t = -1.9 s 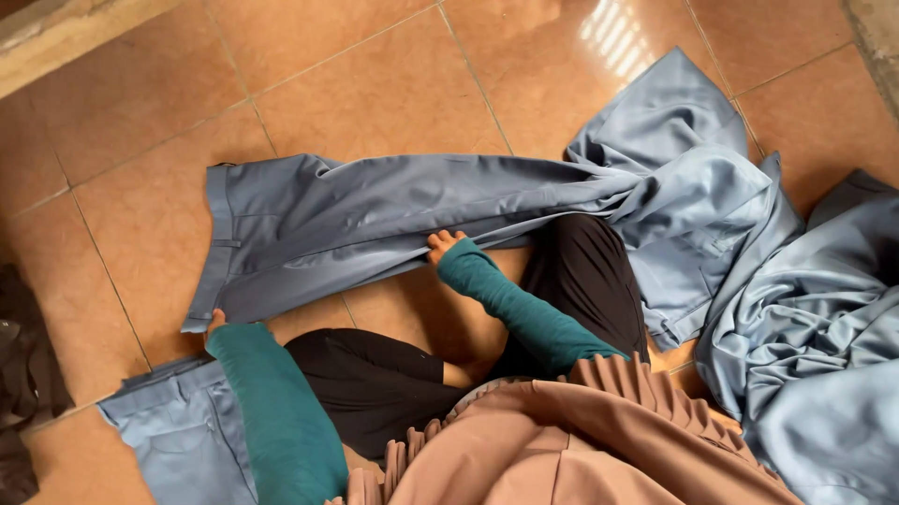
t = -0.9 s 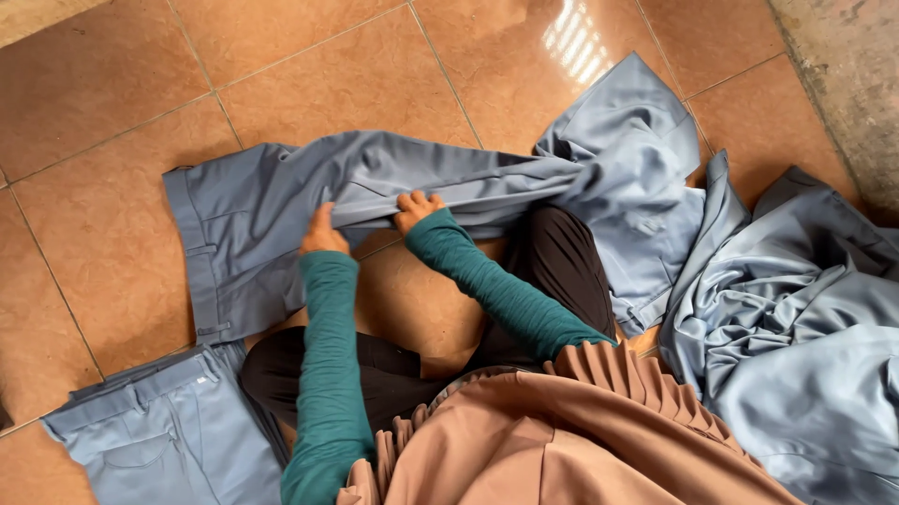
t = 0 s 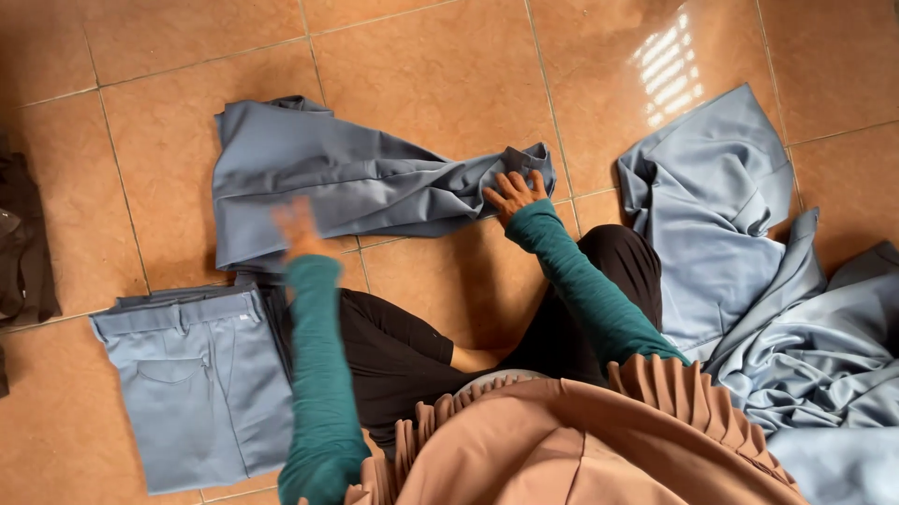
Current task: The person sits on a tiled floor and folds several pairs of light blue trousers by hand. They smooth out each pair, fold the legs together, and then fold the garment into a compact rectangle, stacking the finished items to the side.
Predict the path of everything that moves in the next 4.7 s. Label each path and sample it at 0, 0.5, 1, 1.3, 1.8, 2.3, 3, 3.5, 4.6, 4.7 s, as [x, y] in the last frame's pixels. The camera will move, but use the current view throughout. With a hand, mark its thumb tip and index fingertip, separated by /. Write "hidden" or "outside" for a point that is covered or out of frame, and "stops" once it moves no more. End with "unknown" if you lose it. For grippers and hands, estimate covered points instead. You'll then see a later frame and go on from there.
light blue trousers: [344, 180] [352, 178] [350, 185] [351, 191] [360, 188] [399, 145] [397, 170] [431, 171] [410, 184] [411, 181]
left hand: [326, 249]/[298, 200] [375, 220]/[379, 196] [352, 241]/[358, 212] [349, 250]/[355, 220] [323, 218]/[327, 194] [377, 224]/[381, 200] [404, 250]/[401, 227] [444, 252]/[453, 206] [433, 205]/[415, 183] [427, 209]/[408, 183]
right hand: [501, 215]/[489, 194] [560, 194]/[554, 176] [534, 234]/[535, 229] [546, 260]/[545, 252] [530, 151]/[537, 151] [605, 135]/[600, 141] [570, 179]/[596, 167] [645, 148]/[661, 138] [588, 172]/[609, 158] [588, 176]/[603, 171]

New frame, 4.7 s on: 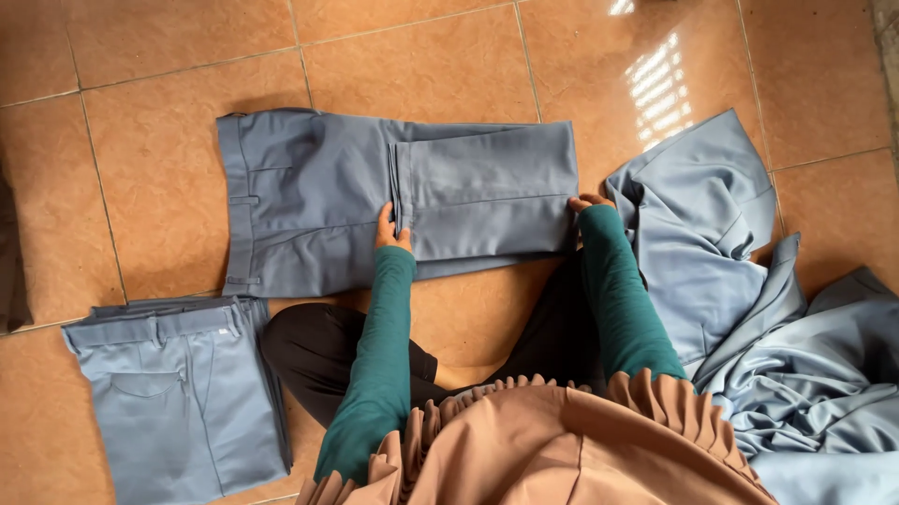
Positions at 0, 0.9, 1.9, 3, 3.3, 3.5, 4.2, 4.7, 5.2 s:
light blue trousers: [393, 199] [477, 181] [469, 182] [317, 228] [397, 203] [428, 183] [431, 203] [435, 203] [442, 228]
left hand: [408, 228]/[389, 202] [499, 232]/[496, 200] [410, 252]/[382, 239] [362, 250]/[356, 238] [460, 183]/[432, 152] [406, 226]/[392, 208] [354, 249]/[341, 247] [365, 254]/[352, 258] [371, 243]/[361, 247]
right hand: [568, 198]/[583, 193] [678, 139]/[683, 135] [510, 264]/[516, 224] [451, 278]/[452, 249] [475, 271]/[488, 252] [488, 265]/[503, 241] [507, 251]/[514, 245] [518, 249]/[525, 245] [515, 235]/[537, 255]

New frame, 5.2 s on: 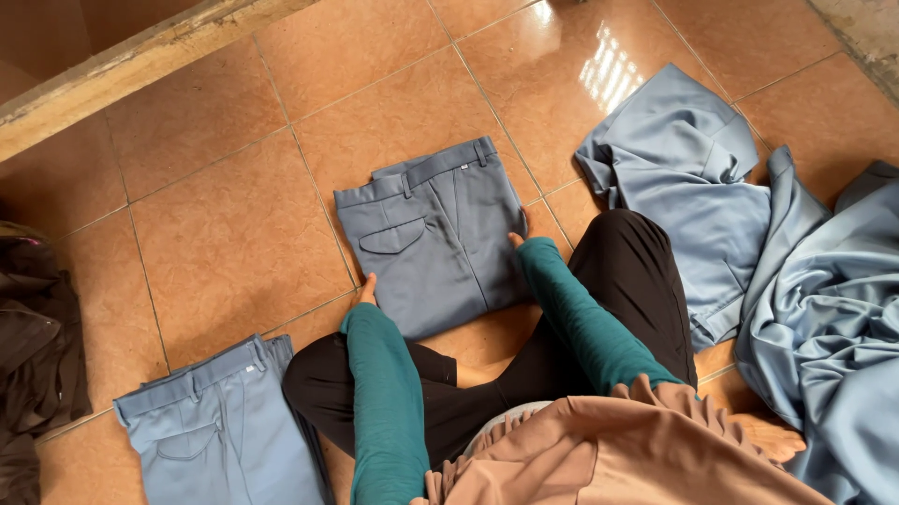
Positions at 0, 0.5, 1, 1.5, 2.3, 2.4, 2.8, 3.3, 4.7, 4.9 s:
light blue trousers: [435, 238] [436, 228] [435, 227] [438, 234] [438, 259] [430, 260] [206, 343] [217, 454] [217, 471] [217, 471]
left hand: [378, 271]/[372, 281] [373, 235]/[345, 234] [400, 305]/[364, 286] [490, 299]/[490, 315] [434, 287]/[427, 299] [409, 285]/[406, 287] [141, 455]/[125, 447] outside [278, 398]/[242, 400] [275, 391]/[241, 393]
right hand: [496, 218]/[527, 238] [510, 190]/[504, 165] [505, 246]/[527, 227] [506, 258]/[530, 249] [520, 196]/[525, 196] [518, 183]/[525, 180] [269, 178]/[278, 128] [272, 359]/[268, 321] [273, 393]/[242, 374] [275, 383]/[243, 364]

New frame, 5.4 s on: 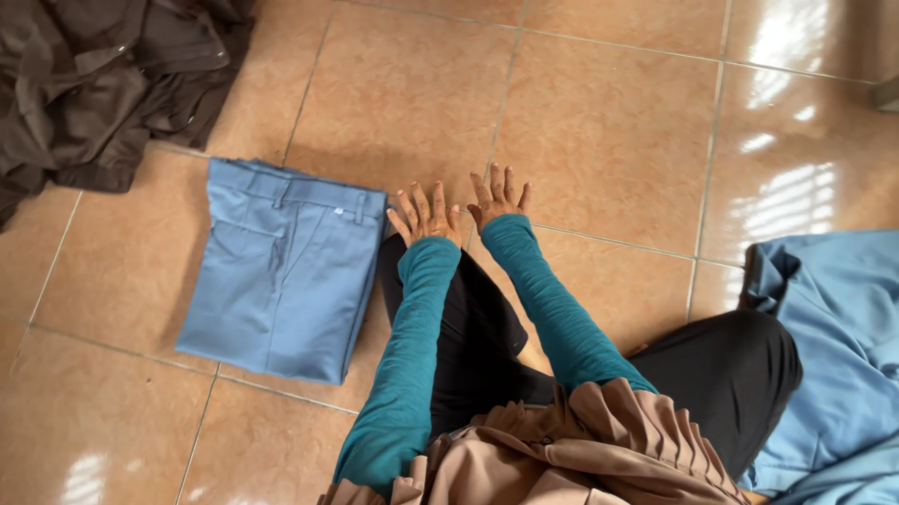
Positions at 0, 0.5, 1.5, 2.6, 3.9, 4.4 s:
left hand: [455, 207]/[437, 184] [580, 217]/[571, 190] outside [844, 433]/[851, 423] outside/[856, 469] [764, 380]/[773, 369]
right hand: [468, 205]/[472, 174] [593, 217]/[610, 189] outside outside outside [818, 426]/[851, 401]

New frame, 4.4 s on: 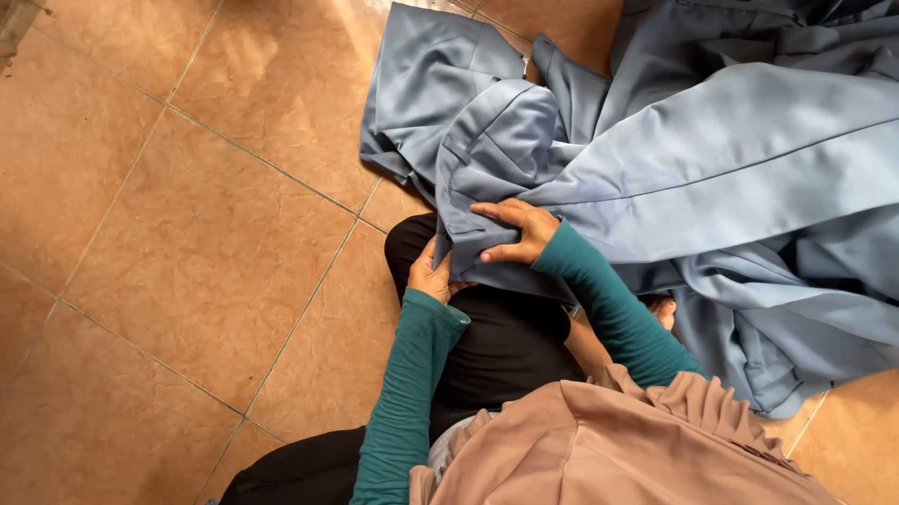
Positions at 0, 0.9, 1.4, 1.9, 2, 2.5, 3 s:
light blue trousers with pink label: [674, 182] [653, 179] [599, 182] [590, 193] [589, 190] [451, 163] [315, 250]
left hand: [456, 244]/[451, 227] [403, 196]/[377, 188] [293, 195]/[262, 183] [285, 194]/[258, 181] [275, 191]/[246, 178] [137, 300]/[102, 306] outside
right hand: [482, 255]/[474, 209] [465, 247]/[434, 234] [507, 243]/[493, 244] [476, 279]/[481, 269] [472, 256]/[475, 255] [340, 225]/[344, 227] [335, 300]/[328, 301]

